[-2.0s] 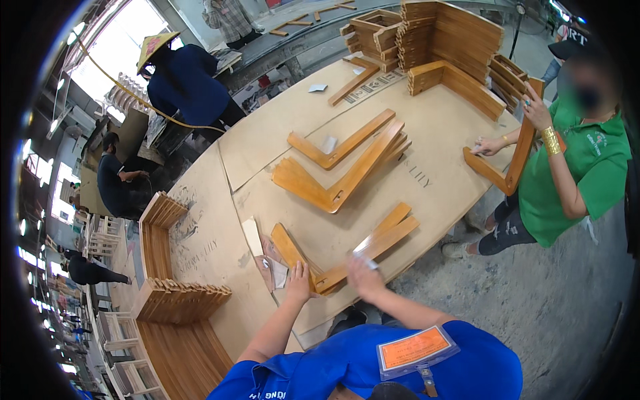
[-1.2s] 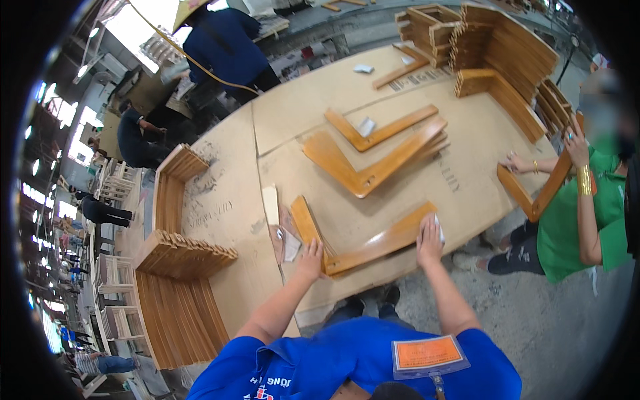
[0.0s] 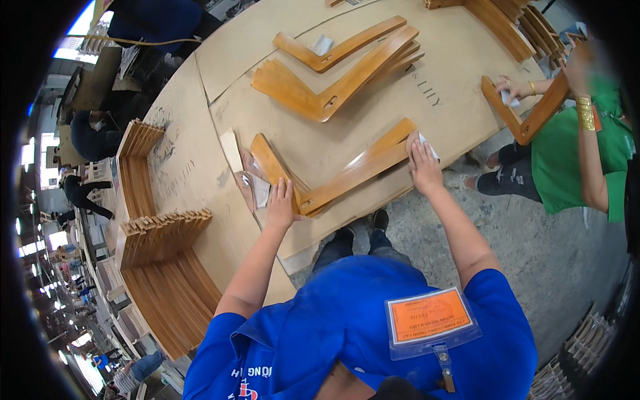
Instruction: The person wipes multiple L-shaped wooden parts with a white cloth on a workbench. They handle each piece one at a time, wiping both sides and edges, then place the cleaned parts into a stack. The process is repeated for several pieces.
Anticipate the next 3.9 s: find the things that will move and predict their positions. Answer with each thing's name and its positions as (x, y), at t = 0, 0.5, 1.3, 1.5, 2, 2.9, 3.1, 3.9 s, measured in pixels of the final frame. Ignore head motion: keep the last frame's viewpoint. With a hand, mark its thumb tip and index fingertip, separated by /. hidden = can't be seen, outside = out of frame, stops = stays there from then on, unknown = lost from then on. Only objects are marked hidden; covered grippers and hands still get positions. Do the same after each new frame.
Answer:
L-shaped varnished wooden part: (325, 194) (324, 196) (326, 196) (345, 178) (350, 188) (297, 152) (312, 150) (315, 155)
small white cloth: (428, 147) (399, 161) (407, 167) hidden hidden hidden hidden (406, 195)
left hand: (300, 220)/(288, 180) (302, 221)/(289, 180) (307, 209)/(294, 178) (330, 200)/(316, 168) (331, 210)/(324, 190) (273, 157)/(279, 152) (288, 160)/(292, 162) (318, 161)/(326, 167)
right hand: (406, 165)/(406, 148) (385, 181)/(373, 167) (387, 187)/(383, 174) (458, 183)/(460, 177) (441, 233)/(447, 235) (442, 223)/(449, 219) (448, 218)/(455, 217) (410, 198)/(411, 190)

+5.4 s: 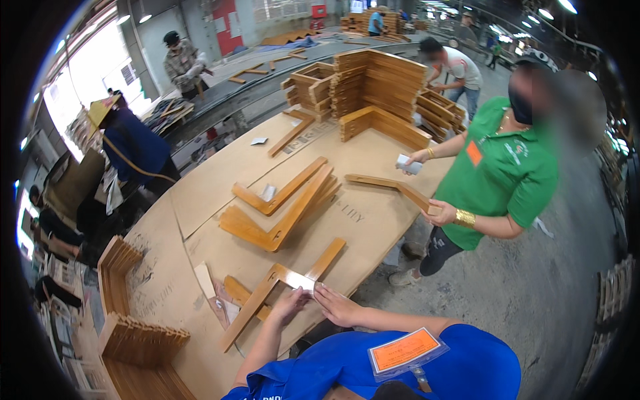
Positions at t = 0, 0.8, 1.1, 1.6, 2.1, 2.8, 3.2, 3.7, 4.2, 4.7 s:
small white cloth: (309, 287) (340, 284) (350, 283) (288, 269) (285, 268) (316, 274) (303, 271) (315, 273) (389, 289) (395, 289)
left hand: (301, 290)/(305, 289) (270, 301)/(256, 289) (271, 305)/(251, 294) (272, 307)/(254, 297) (273, 308)/(256, 299) (271, 308)/(255, 300) (269, 309)/(253, 299) (269, 308)/(252, 299) (271, 291)/(261, 283) (259, 292)/(261, 289)
right hand: (322, 312)/(315, 292) (344, 303)/(336, 287) (344, 303)/(335, 285) (287, 288)/(282, 274) (280, 287)/(275, 273) (309, 294)/(303, 279) (303, 292)/(296, 278) (306, 291)/(301, 276) (374, 303)/(374, 287) (374, 301)/(380, 284)

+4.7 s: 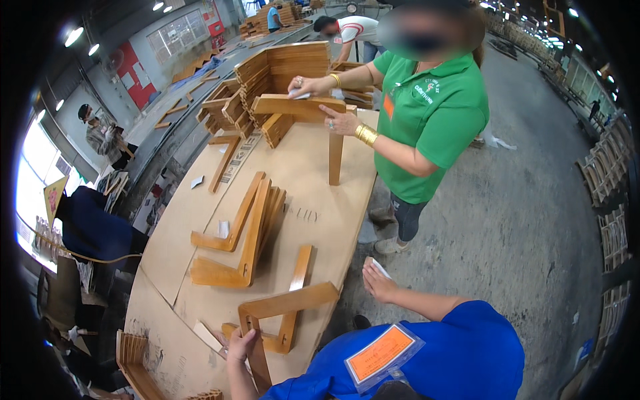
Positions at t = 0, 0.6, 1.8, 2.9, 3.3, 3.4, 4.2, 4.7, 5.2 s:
L-shaped varnished wooden part: (249, 316) (287, 330) (298, 333) (297, 333) (298, 333) (298, 333) (297, 332) (296, 332) (301, 327)
small white cloth: (380, 268) (369, 265) (294, 269) (301, 288) (299, 291) (291, 268) (311, 293) (317, 318) (387, 314)
left hand: (254, 329)/(255, 325) (292, 344)/(285, 325) (292, 341)/(269, 332) (293, 341)/(271, 333) unknown
right hand: (365, 288)/(364, 269) (354, 286)/(351, 268) (298, 297)/(286, 288) (301, 302)/(288, 293) (299, 306)/(283, 299) (292, 292)/(280, 281) (314, 314)/(300, 302) (324, 328)/(307, 321) (383, 335)/(378, 323)

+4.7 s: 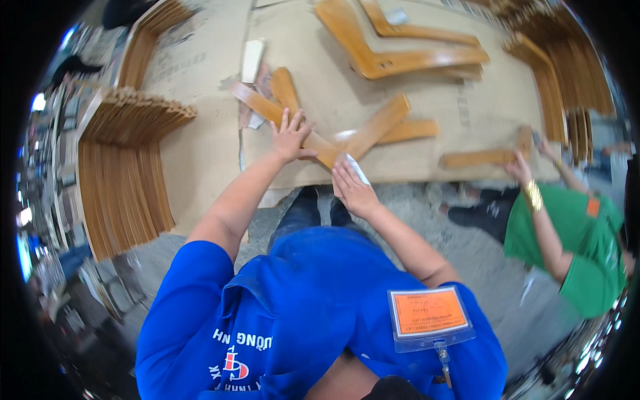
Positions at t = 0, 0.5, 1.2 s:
L-shaped varnished wooden part: (327, 152) (336, 155) (349, 154)
small white cloth: (357, 170) (383, 235) hidden
left hand: (312, 159)/(312, 126) (315, 159)/(324, 136) (329, 159)/(336, 136)
right hand: (349, 182)/(348, 159) (360, 241)/(369, 228) unknown

